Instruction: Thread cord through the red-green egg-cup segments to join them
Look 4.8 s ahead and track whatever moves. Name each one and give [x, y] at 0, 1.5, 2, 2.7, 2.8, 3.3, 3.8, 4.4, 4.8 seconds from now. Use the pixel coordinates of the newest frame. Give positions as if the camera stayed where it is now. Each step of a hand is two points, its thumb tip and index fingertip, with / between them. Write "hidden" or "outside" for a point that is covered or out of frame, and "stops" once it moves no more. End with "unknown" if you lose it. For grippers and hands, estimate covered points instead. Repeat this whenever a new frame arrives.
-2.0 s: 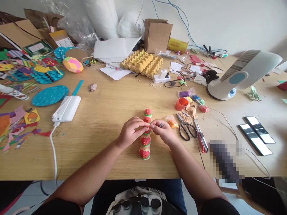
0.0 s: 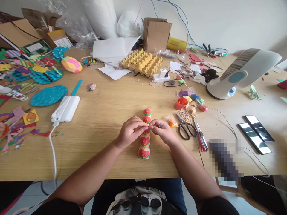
small teal stick tool: [161, 125] [160, 125] [160, 125] [158, 126] [158, 125] [158, 120] [159, 121] stops
right hand: [149, 126]/[149, 128] [149, 127]/[148, 127] [149, 126]/[149, 127] [147, 126]/[148, 128] [147, 126]/[148, 127] [155, 121]/[155, 125] [151, 123]/[155, 128] [148, 125]/[150, 126] [150, 124]/[152, 125]

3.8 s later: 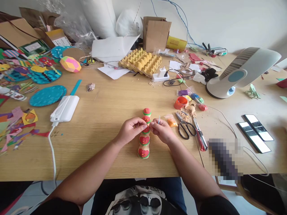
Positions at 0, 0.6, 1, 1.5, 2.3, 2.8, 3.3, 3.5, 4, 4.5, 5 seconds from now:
small teal stick tool: [159, 121] [158, 121] [159, 121] [158, 121] [163, 115] [158, 110] [156, 109] stops
tiny thin yellow-orange strand: [148, 125] [148, 124] [149, 124] [148, 124] [153, 117] hidden hidden hidden hidden hidden hidden
left hand: [146, 125]/[146, 126] [147, 125]/[146, 126] [147, 125]/[147, 125] [147, 124]/[146, 126] [142, 119]/[144, 117] [140, 115]/[142, 107] stops
right hand: [150, 122]/[155, 128] [148, 124]/[150, 126] [149, 123]/[151, 124] [149, 124]/[150, 126] [154, 117]/[155, 119] [149, 111]/[151, 113] [148, 110]/[150, 112] stops

